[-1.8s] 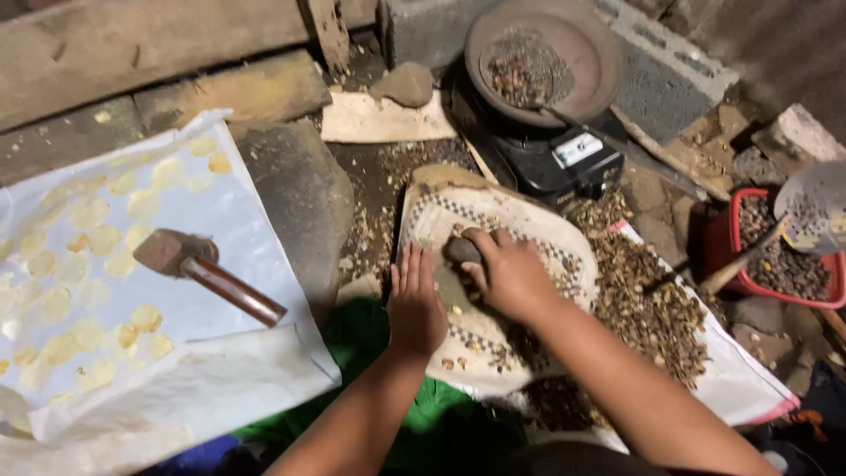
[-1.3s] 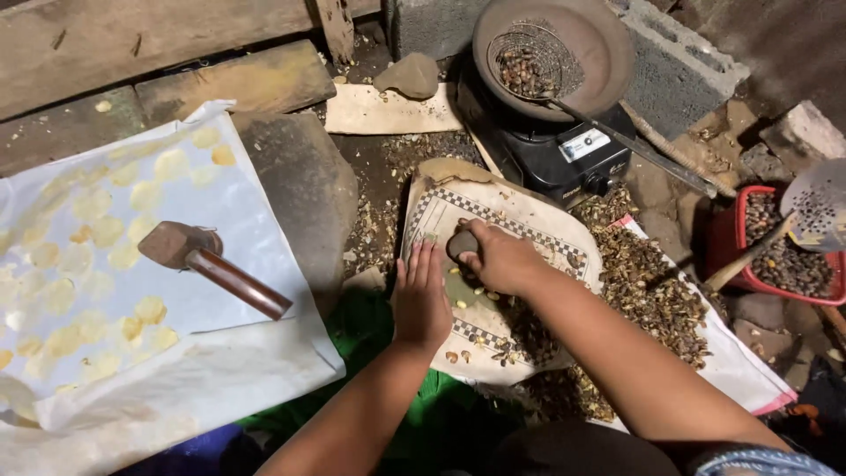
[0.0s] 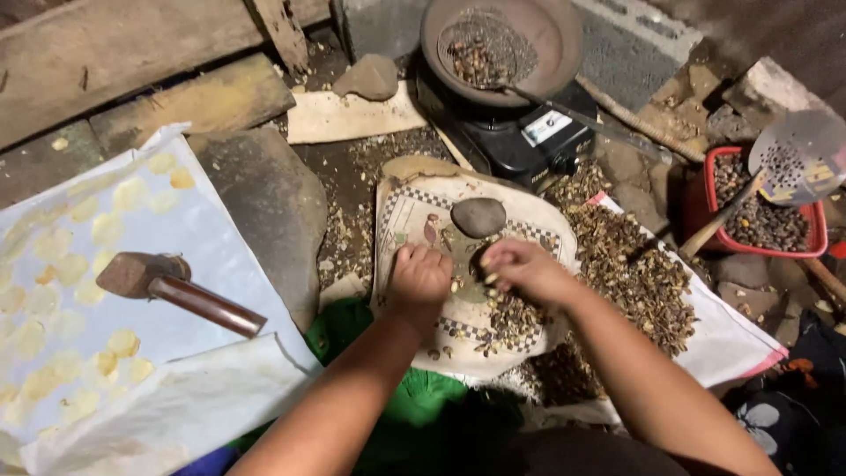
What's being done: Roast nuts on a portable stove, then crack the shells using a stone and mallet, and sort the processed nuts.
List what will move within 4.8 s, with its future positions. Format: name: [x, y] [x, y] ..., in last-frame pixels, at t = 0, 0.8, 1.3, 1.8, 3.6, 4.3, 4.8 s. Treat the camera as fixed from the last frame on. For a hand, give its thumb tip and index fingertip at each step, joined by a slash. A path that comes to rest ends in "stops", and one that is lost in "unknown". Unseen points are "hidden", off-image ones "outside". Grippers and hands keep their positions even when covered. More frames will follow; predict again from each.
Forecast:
square-headed mallet with brown handle: [174, 290] [174, 290] [174, 290] [174, 290] [174, 290] [152, 285] [229, 276]
handful of pale shelled kernels: [459, 283] [459, 283] [468, 292] [430, 274] [420, 258] [206, 290] [69, 311]
left hand: [447, 260]/[444, 272] [430, 277]/[444, 281] [453, 280]/[466, 282] [424, 278]/[429, 283] [416, 239]/[429, 235] [78, 302]/[76, 288] [75, 311]/[60, 299]
right hand: [494, 273]/[489, 268] [493, 297]/[491, 286] [498, 295]/[481, 274] [501, 301]/[499, 294] [477, 251]/[454, 246] [181, 297]/[201, 276] [252, 294]/[274, 279]

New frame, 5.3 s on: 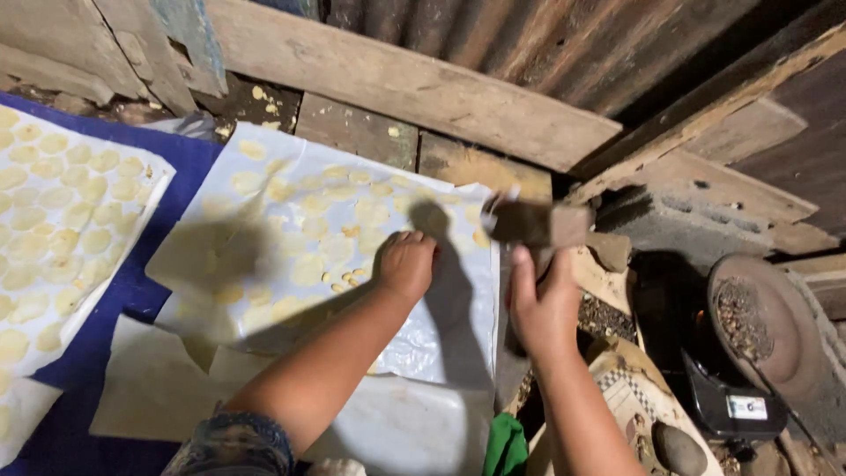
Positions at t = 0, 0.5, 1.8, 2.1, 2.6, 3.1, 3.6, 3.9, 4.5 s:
square-headed mallet with brown handle: [537, 238] [477, 236] [441, 277] [494, 254] [466, 268] [437, 281] [421, 285] [433, 270] [432, 278]
left hand: [430, 258]/[427, 255] [358, 271]/[363, 258] [356, 286]/[347, 277] [416, 282]/[414, 282] [337, 287]/[333, 274] [368, 283]/[367, 281] [348, 280]/[349, 270] [330, 292]/[335, 279] [370, 288]/[372, 269]
right hand: [509, 260]/[528, 263] [462, 243]/[485, 246] [437, 290]/[461, 291] [471, 276]/[493, 281] [452, 281]/[479, 285] [432, 294]/[456, 294] [410, 308]/[437, 302] [419, 299]/[449, 294] [423, 300]/[449, 289]

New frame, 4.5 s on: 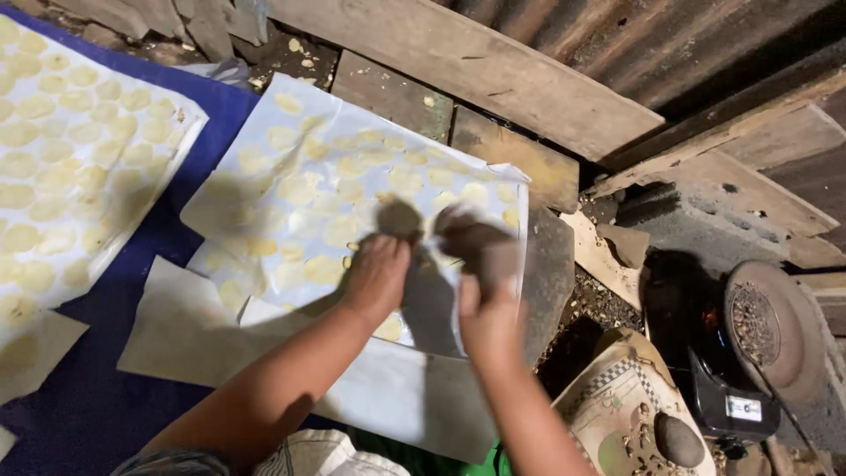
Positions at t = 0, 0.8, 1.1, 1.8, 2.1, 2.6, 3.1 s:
square-headed mallet with brown handle: [478, 254] [453, 253] [481, 239] [402, 279] [476, 313] [559, 264] [511, 265]
left hand: [403, 259]/[407, 240] [360, 260]/[355, 253] [389, 275]/[384, 261] [349, 272]/[347, 260] [386, 248]/[390, 239] [457, 254]/[463, 246] [382, 224]/[364, 190]
right hand: [463, 275]/[487, 267] [441, 273]/[467, 276] [459, 267]/[486, 270] [397, 296]/[425, 286] [462, 330]/[486, 331] [535, 280]/[553, 273] [496, 280]/[519, 284]

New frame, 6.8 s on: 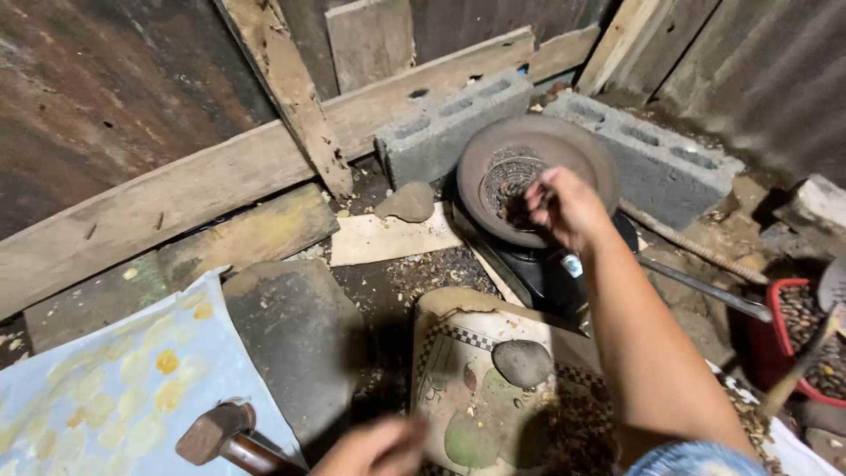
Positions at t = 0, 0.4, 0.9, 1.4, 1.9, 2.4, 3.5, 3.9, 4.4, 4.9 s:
rounded grey stone: [522, 362] [513, 368] [558, 420] [527, 432] [539, 426] [550, 430] [536, 422] [526, 408] [522, 402] [524, 427]
handful of roasted nuts: [542, 201] [486, 432] hidden hidden hidden hidden hidden hidden hidden hidden
left hand: [432, 424]/[443, 400] [485, 400]/[492, 417] [510, 441]/[508, 428] [490, 441]/[485, 418] [486, 445]/[478, 432] [496, 440]/[490, 429] [503, 431]/[494, 421] [491, 425]/[488, 415] [486, 442]/[478, 425] [493, 427]/[487, 418]
right hand: [538, 180]/[531, 185] [517, 394]/[508, 348] [555, 444]/[560, 405] [527, 456]/[523, 413] [537, 447]/[538, 406] [546, 456]/[547, 414] [537, 454]/[535, 414] [526, 437]/[528, 398] [519, 422]/[525, 388] [527, 444]/[520, 406]

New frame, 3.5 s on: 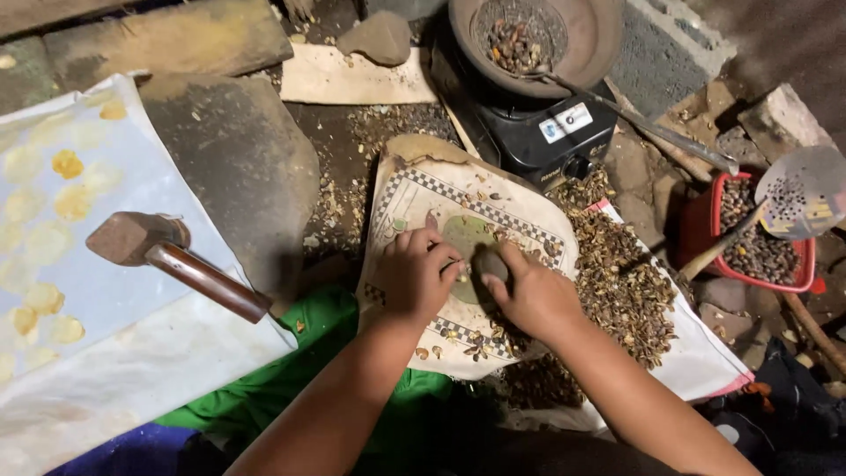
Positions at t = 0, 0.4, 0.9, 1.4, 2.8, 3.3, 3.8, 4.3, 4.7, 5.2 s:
rounded grey stone: [492, 266] [483, 254] [481, 249] [480, 269] [461, 258] [467, 248] [470, 251] [463, 241] [474, 251] [465, 244]
left hand: [458, 272]/[453, 261] [447, 267]/[446, 256] [441, 278]/[437, 261] [450, 267]/[445, 260] [432, 277]/[427, 259] [435, 265]/[431, 250] [443, 269]/[436, 249] [428, 265]/[431, 249] [446, 265]/[440, 253] [426, 258]/[421, 250]
right hand: [491, 288]/[494, 256] [483, 274]/[489, 243] [478, 261]/[487, 235] [483, 279]/[481, 248] [464, 270]/[467, 235] [468, 266]/[479, 237] [468, 268]/[472, 231] [460, 260]/[463, 230] [476, 273]/[479, 240] [460, 253]/[465, 228]

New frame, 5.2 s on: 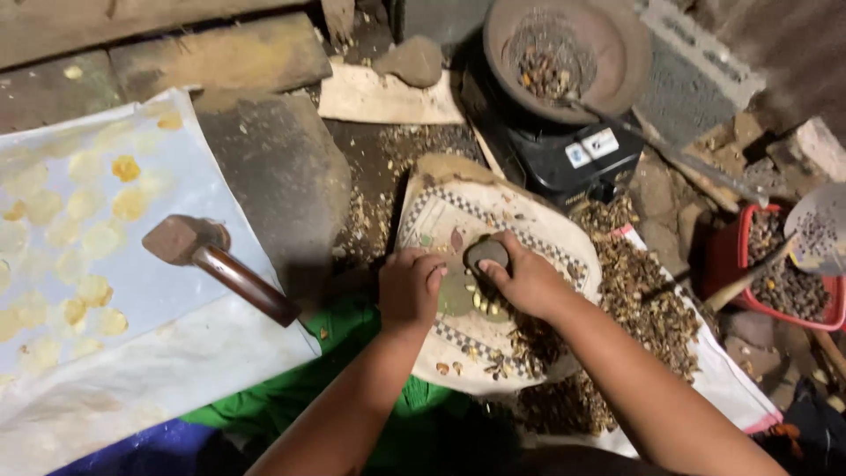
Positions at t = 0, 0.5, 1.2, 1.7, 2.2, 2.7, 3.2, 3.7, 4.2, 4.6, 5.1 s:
rounded grey stone: [486, 255] [475, 258] [460, 244] [473, 264] [463, 260] [505, 231] [516, 236] stops
left hand: [447, 268]/[442, 260] [434, 276]/[427, 244] [444, 278]/[427, 243] [444, 270]/[442, 262] [440, 283]/[430, 250] [438, 285]/[432, 252] [440, 290]/[438, 255] [432, 294]/[430, 255] [434, 291]/[432, 256] [438, 285]/[443, 258] [460, 304]/[462, 292]
right hand: [481, 264]/[487, 239] [480, 281]/[479, 246] [466, 254]/[463, 228] [474, 274]/[479, 246] [465, 270]/[475, 247] [502, 261]/[494, 223] [602, 253]/[596, 250] [565, 258]/[566, 247] [651, 253]/[649, 257] [618, 237]/[615, 236] [500, 307]/[502, 302]

